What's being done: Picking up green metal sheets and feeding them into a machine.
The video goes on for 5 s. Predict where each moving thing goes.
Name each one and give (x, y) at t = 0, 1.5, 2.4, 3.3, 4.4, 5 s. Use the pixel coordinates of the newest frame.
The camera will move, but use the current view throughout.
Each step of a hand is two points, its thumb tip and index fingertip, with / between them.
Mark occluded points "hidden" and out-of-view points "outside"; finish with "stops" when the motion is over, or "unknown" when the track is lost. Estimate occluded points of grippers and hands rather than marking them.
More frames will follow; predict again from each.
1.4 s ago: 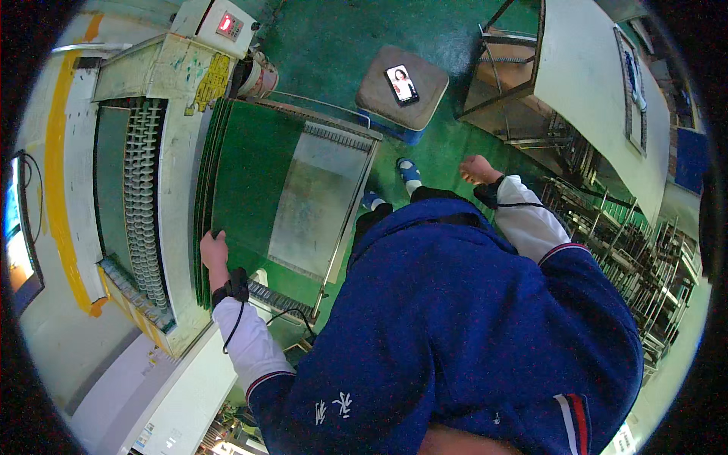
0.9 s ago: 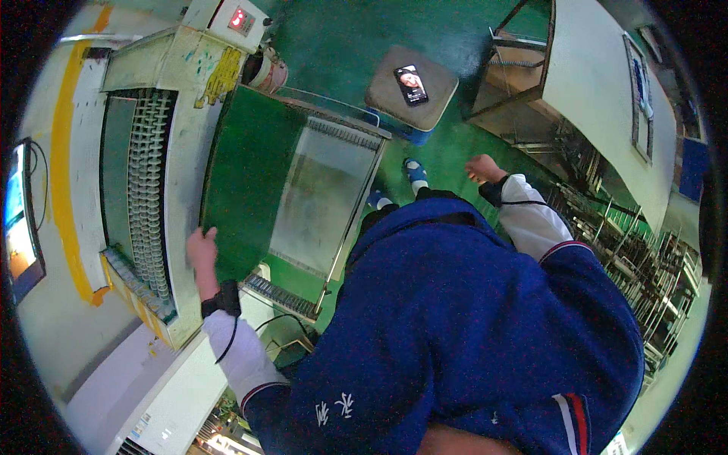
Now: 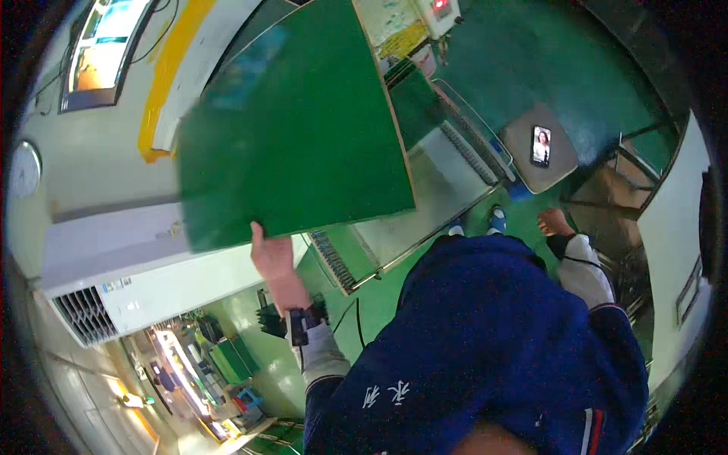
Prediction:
green metal sheet: (298, 136) (297, 111) (297, 99) (288, 91) (278, 90) (253, 86)
left hand: (254, 226)/(257, 213) (280, 154)/(289, 149) (278, 139)/(289, 135) (275, 136)/(284, 131) (277, 134)/(284, 130) (269, 134)/(254, 131)
right hand: (541, 212)/(540, 217) (544, 241)/(546, 241) (541, 236)/(540, 243) (538, 243)/(539, 246) (538, 239)/(540, 242) (546, 235)/(543, 241)

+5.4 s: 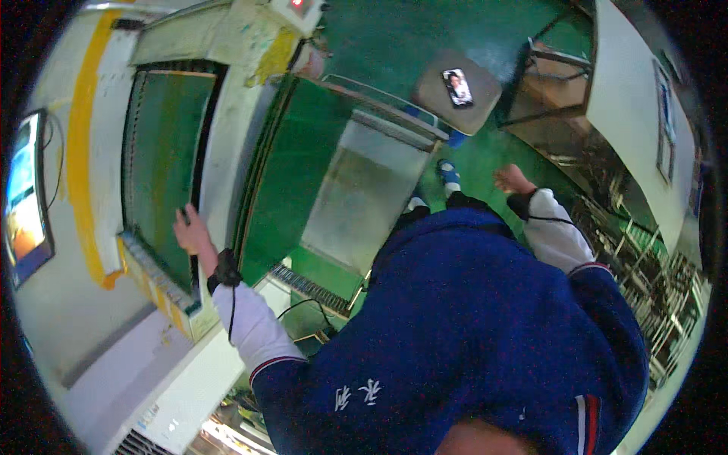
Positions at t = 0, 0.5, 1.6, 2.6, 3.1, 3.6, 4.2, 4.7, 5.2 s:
green metal sheet: (166, 171) (181, 140) stops
left hand: (189, 206)/(177, 210) (195, 212)/(180, 213) (276, 234)/(248, 227) (265, 232)/(254, 230) stops

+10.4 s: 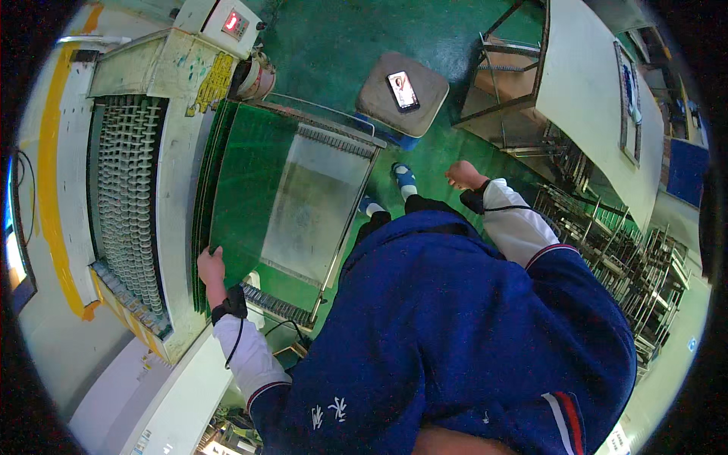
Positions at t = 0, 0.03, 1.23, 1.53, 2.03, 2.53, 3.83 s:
green metal sheet: (248, 199) (248, 198) (250, 195) (249, 196) (177, 205) (96, 302) (118, 200)
left hand: (220, 248)/(209, 246) (219, 249)/(209, 246) (223, 243)/(216, 240) (228, 244)/(221, 242) (152, 308)/(149, 306) (136, 378)/(128, 360) (129, 209)/(130, 205)
right hand: (447, 174)/(449, 179) (447, 175)/(449, 179) (449, 177)/(451, 184) (450, 182)/(451, 182) (441, 161)/(444, 167) (426, 154)/(430, 158) (467, 176)/(472, 181)

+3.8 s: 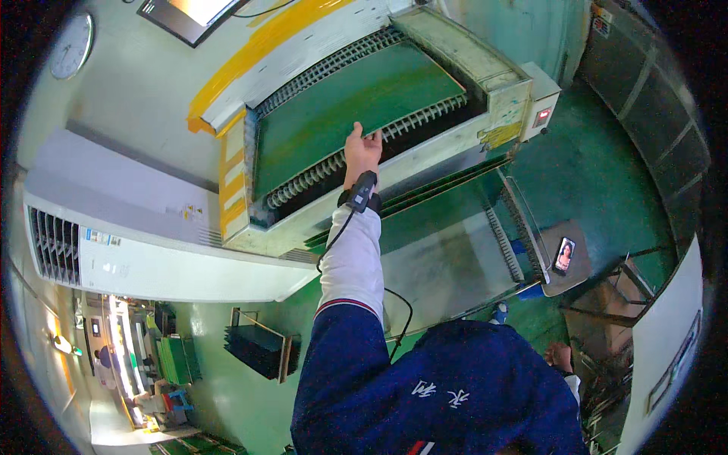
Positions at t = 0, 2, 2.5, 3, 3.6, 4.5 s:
green metal sheet: (347, 108) (342, 86) stops
green metal sheet: hidden (431, 217) (445, 222) (439, 222) (439, 225) (297, 122)
left hand: (356, 126)/(359, 125) (408, 227)/(408, 209) (402, 227)/(399, 216) (401, 228)/(397, 222) (405, 232)/(399, 226) (196, 210)/(202, 195)
right hand: (552, 344)/(552, 350) (539, 332)/(539, 337) (545, 335)/(544, 339) (544, 349)/(544, 353) (549, 343)/(548, 348) (542, 320)/(541, 324)

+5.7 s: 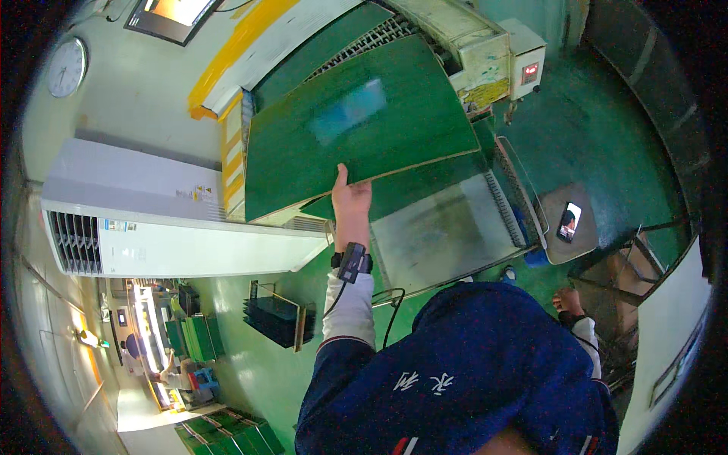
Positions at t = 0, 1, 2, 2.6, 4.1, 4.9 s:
green metal sheet: (347, 125) (342, 117) (361, 109) (361, 97) (355, 85) (355, 85)
green metal sheet: (415, 188) (415, 188) (415, 188) (415, 188) (423, 174) (431, 180)
left hand: (342, 166)/(348, 163) (345, 142)/(357, 139) (348, 127)/(369, 132) (360, 128)/(373, 139) (379, 175)/(373, 162) (383, 185)/(380, 172)
right hand: (562, 288)/(557, 295) (560, 298)/(554, 303) (547, 309)/(550, 309) (544, 307)/(544, 311) (547, 306)/(546, 311) (551, 304)/(549, 309)

